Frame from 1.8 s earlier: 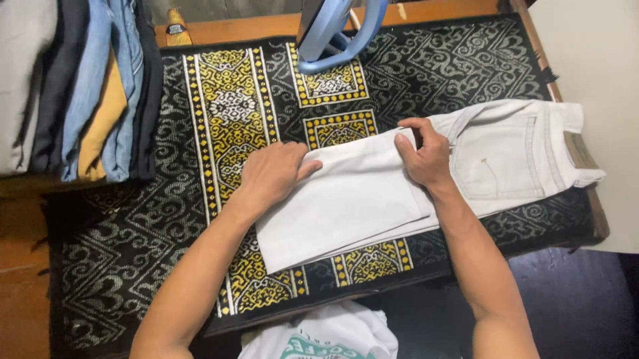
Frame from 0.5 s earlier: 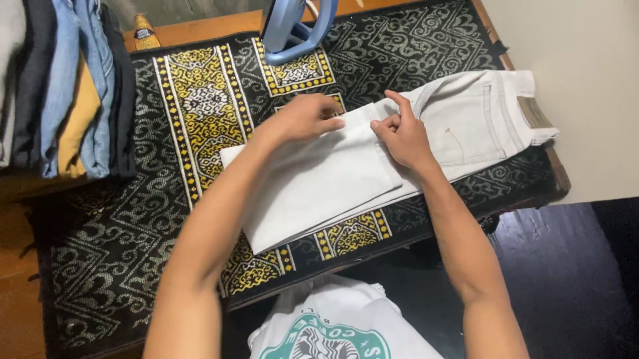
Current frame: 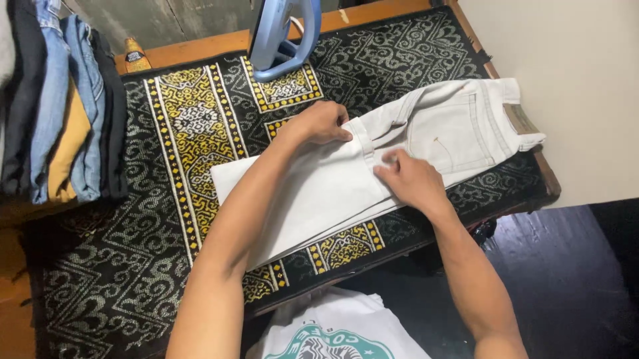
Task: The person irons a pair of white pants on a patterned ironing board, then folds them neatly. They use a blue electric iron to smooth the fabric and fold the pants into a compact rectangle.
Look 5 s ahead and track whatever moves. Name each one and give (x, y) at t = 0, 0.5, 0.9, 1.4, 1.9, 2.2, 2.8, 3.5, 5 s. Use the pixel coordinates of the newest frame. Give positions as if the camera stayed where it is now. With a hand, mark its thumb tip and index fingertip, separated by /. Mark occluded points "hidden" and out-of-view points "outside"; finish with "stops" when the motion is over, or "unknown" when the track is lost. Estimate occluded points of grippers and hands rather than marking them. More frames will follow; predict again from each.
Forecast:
white pants: (377, 168) (376, 168) (377, 166) (377, 167) (380, 164) (377, 160) (374, 160) (376, 165) (381, 183)
left hand: (350, 136)/(345, 126) (354, 131)/(349, 121) (352, 139)/(348, 124) (343, 138)/(336, 127) (274, 169)/(256, 170) (273, 187)/(255, 182) (256, 162)/(242, 175) (244, 170)/(231, 164) (297, 219)/(276, 181)
right hand: (376, 171)/(384, 162) (380, 182)/(391, 169) (391, 185)/(397, 176) (365, 144)/(369, 135) (341, 132)/(355, 125) (345, 132)/(361, 131) (352, 129)/(349, 131) (352, 130)/(350, 129) (320, 197)/(329, 157)

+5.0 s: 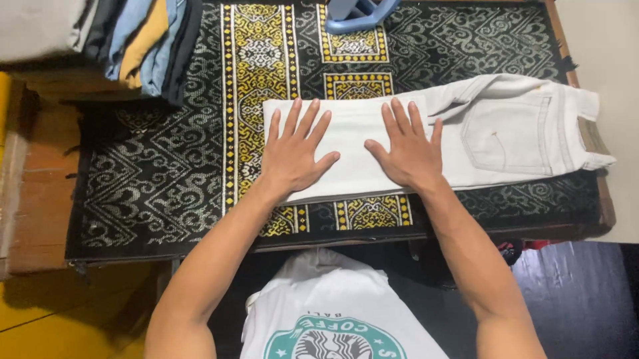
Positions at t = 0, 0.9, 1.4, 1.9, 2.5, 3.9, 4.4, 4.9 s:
white pants: (433, 141) (431, 138) (431, 141) (440, 140) (430, 133) (426, 129) stops
left hand: (340, 155)/(328, 115) (286, 199)/(282, 202) (327, 140)/(323, 107) (330, 156)/(318, 119) (408, 141)/(412, 100) (454, 97)/(456, 90) (452, 90)/(457, 84) (474, 96)/(469, 89)
right hand: (367, 141)/(385, 107) (348, 153)/(366, 115) (342, 144)/(355, 110) (370, 145)/(391, 113) (507, 99)/(513, 61) (511, 78)/(514, 62) (497, 73)/(507, 65) (544, 70)/(539, 66)

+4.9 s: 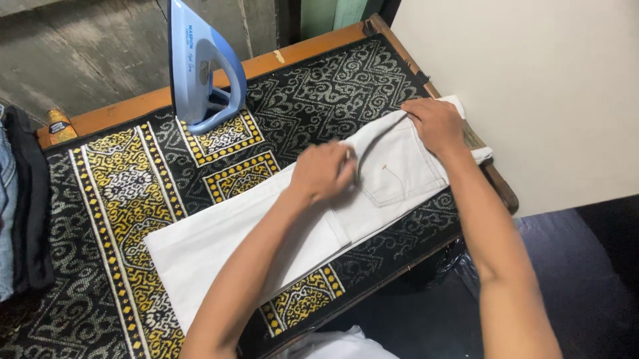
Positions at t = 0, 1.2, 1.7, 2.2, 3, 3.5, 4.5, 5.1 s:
white pants: (332, 204) (329, 205) (330, 209) (334, 208) (332, 216) (295, 241) (224, 288) (223, 287)
left hand: (355, 167)/(350, 158) (332, 191)/(332, 186) (340, 200)/(341, 173) (334, 197)/(340, 185) (178, 261)/(163, 269) (125, 295)/(110, 297) (278, 236)/(260, 194) (248, 202)/(246, 198)
right hand: (409, 111)/(403, 109) (344, 162)/(337, 142) (367, 146)/(370, 123) (366, 142)/(359, 123) (352, 166)/(366, 146) (323, 185)/(334, 166) (310, 184)/(310, 149) (274, 219)/(268, 199)

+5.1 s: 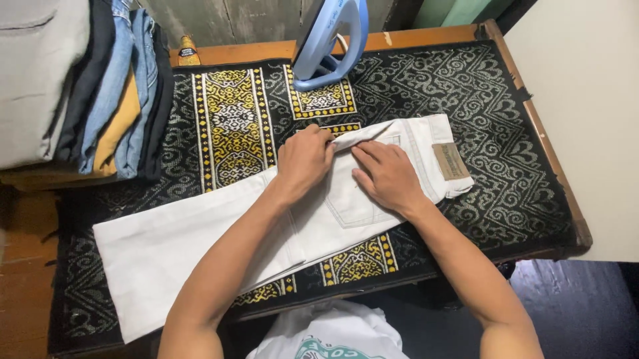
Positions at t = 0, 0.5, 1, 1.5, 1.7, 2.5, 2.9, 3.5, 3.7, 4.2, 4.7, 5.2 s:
left hand: (335, 146)/(332, 143) (348, 148)/(340, 134) (345, 138)/(346, 135) (348, 134)/(349, 132) (345, 135)/(345, 135) (313, 212)/(305, 173) (311, 218)/(310, 183) (310, 219)/(310, 185) (295, 213)/(293, 180) (179, 254)/(146, 225) (217, 242)/(185, 209) (155, 263)/(114, 241)
right hand: (353, 169)/(353, 150) (363, 139)/(365, 118) (375, 127)/(379, 124) (371, 124)/(378, 125) (376, 122)/(384, 125) (342, 171)/(335, 143) (362, 161)/(363, 139) (348, 149)/(344, 133) (337, 149)/(336, 131) (230, 228)/(228, 183) (230, 229)/(228, 184) (233, 228)/(233, 182)

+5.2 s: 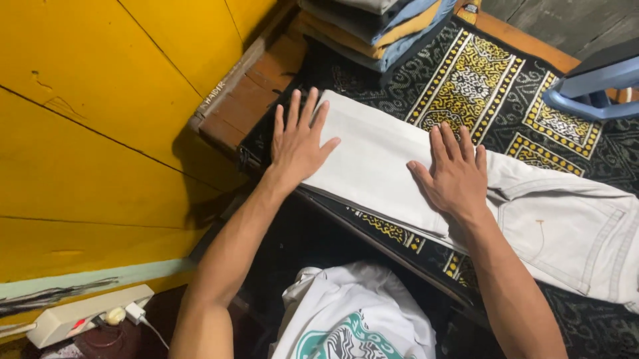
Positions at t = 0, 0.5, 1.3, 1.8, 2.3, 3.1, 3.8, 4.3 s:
blue electric iron: (602, 84) (602, 84) (602, 84) (602, 84) (602, 84) outside (467, 142) (394, 136)
left hand: (339, 141)/(326, 104) (403, 182)/(400, 144) (394, 167)/(390, 123) (358, 153)/(346, 115) (381, 154)/(379, 119) (427, 180)/(434, 147) (371, 178)/(368, 146) (341, 174)/(330, 131)
right hand: (409, 162)/(433, 129) (410, 163)/(435, 128) (409, 162)/(434, 128) (415, 166)/(441, 133) (394, 172)/(411, 137) (637, 79)/outside (485, 130)/(519, 128) (408, 130)/(427, 114)

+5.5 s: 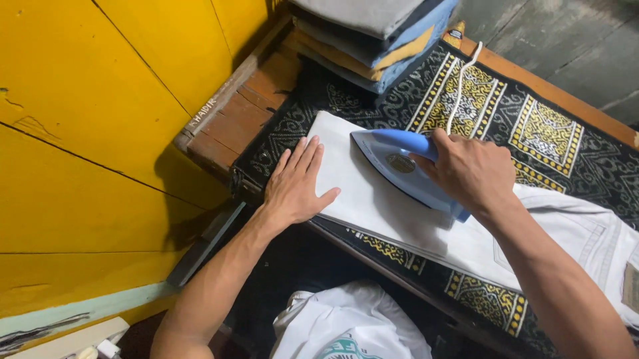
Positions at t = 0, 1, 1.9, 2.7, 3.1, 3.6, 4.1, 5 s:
white pants: (464, 221) (464, 221) (455, 215) (454, 213) (454, 216) (457, 212) (451, 215) (451, 205)
blue electric iron: (407, 167) (401, 176) (344, 186) (321, 183) (335, 203) (353, 209) (326, 202) (330, 179)
left hand: (339, 192)/(320, 149) (328, 197)/(315, 161) (298, 206)/(297, 198) (286, 198)/(285, 202) (284, 200)/(283, 204) (281, 199)/(282, 202) (282, 200)/(281, 203) (325, 209)/(315, 207)
right hand: (422, 161)/(445, 150) (417, 168)/(435, 155) (358, 170)/(369, 155) (324, 170)/(345, 151) (344, 189)/(363, 171) (363, 196)/(386, 179) (331, 188)/(352, 170) (340, 162)/(359, 147)

